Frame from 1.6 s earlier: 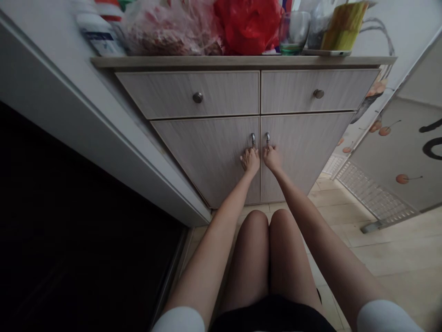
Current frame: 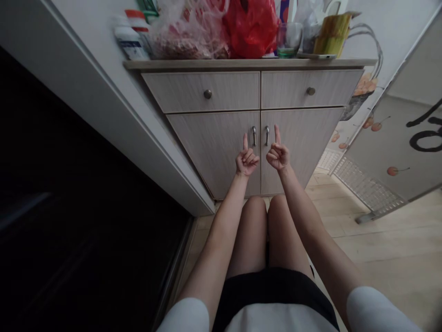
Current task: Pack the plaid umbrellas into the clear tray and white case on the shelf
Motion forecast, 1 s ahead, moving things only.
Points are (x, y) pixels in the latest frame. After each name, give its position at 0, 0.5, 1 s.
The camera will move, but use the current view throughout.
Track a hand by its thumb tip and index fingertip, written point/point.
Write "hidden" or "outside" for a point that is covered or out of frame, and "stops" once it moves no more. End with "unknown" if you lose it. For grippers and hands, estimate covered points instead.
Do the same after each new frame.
left hand: (246, 148)/(246, 135) (249, 149)/(248, 137) (256, 135)/(258, 137)
right hand: (272, 141)/(272, 127) (274, 142)/(272, 132) (266, 134)/(262, 139)

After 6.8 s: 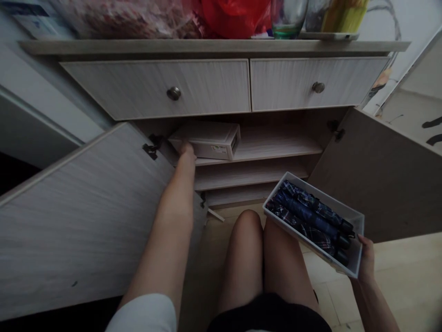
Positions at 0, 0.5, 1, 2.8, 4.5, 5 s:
clear plastic tray: (315, 224) (307, 219) (306, 220) (248, 146) stops
black plaid folded umbrella: (307, 231) (299, 225) (297, 227) hidden hidden hidden
navy folded umbrella: (311, 219) (304, 214) (303, 216) hidden hidden hidden
left hand: (181, 133)/(184, 142) (236, 150)/(225, 139) (192, 150)/(193, 142) (245, 159)/(241, 157) stops

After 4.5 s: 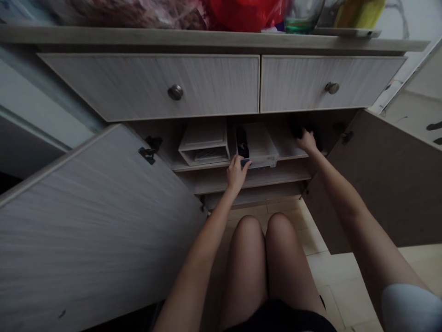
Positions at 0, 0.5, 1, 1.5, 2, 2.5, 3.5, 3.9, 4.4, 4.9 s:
left cabinet door: (93, 235) (93, 235) (93, 235) (93, 235) (93, 235) (141, 219) (209, 171) stops
right cabinet door: (383, 184) (383, 184) (383, 184) (383, 184) (383, 184) (354, 175) (307, 161) stops
clear plastic tray: (255, 146) (255, 146) (251, 144) (252, 136) (253, 140) stops
left hand: (250, 161)/(245, 159) (249, 161)/(245, 160) (247, 158)/(239, 154) (247, 150)/(239, 141) unknown
right hand: (294, 138)/(295, 130) (257, 139)/(256, 138) (268, 129)/(267, 127) (303, 144)/(307, 136) unknown

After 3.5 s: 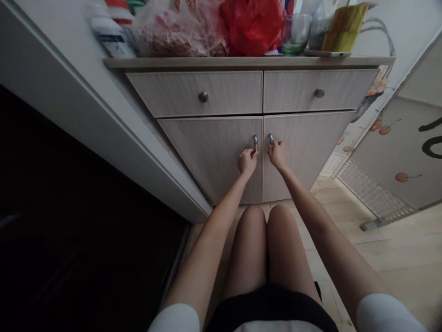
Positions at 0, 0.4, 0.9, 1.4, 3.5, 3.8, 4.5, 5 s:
left cabinet door: (220, 160) (219, 159) (220, 159) (220, 159) (219, 159) (220, 164) (195, 190) (150, 196)
right cabinet door: (303, 154) (302, 152) (301, 154) (301, 154) hidden (305, 158) (335, 181) (376, 182)
left hand: (256, 152)/(256, 152) (256, 149)/(256, 148) (255, 157)/(255, 154) (260, 205)/(261, 207) (258, 139)/(260, 144) (255, 152)/(257, 156) (170, 217)/(189, 215) (90, 224)/(110, 226)
right hand: (270, 145)/(270, 145) (269, 142)/(269, 142) (269, 149)/(271, 147) (271, 203)/(271, 205) unknown

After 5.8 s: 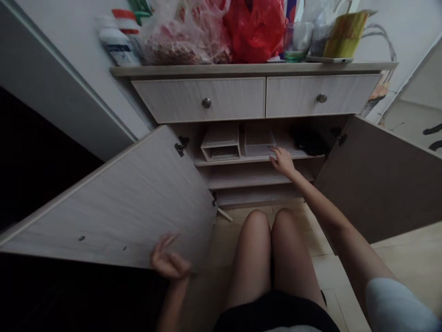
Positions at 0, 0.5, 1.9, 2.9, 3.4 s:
clear plastic tray: (260, 140) (260, 141) (273, 218) stops
black plaid folded umbrella: hidden hidden hidden (305, 144) (276, 201)
left hand: (174, 252)/(164, 240) (202, 234)/(205, 228) (238, 212)/(247, 211) (237, 212)/(245, 213) (240, 210)/(248, 209)
right hand: (271, 158)/(271, 151) (263, 148)/(263, 148) (302, 204)/(297, 201) (303, 149)/(306, 148) (301, 199)/(291, 192)

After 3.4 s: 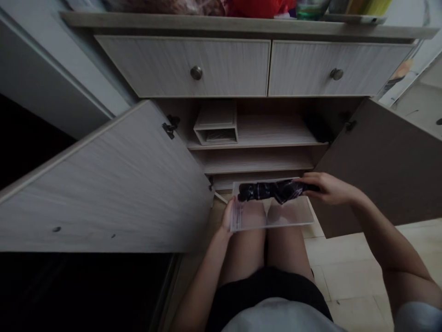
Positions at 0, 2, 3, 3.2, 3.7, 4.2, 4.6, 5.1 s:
black plaid folded umbrella: (275, 191) (265, 192) (261, 192) (261, 190) (264, 190) stops
navy folded umbrella: (316, 127) (303, 133) (261, 205) (261, 205) (265, 205) stops
blue plaid folded umbrella: (325, 126) (325, 126) (325, 126) (325, 126) (320, 125) (314, 125) (296, 159) (270, 212)
right hand: (302, 191)/(291, 183) (309, 140)/(308, 141) (285, 206)/(275, 199) (284, 205)/(274, 198) (316, 139)/(321, 132) (312, 134)/(318, 130) (320, 162)/(313, 156) (300, 205)/(287, 199)

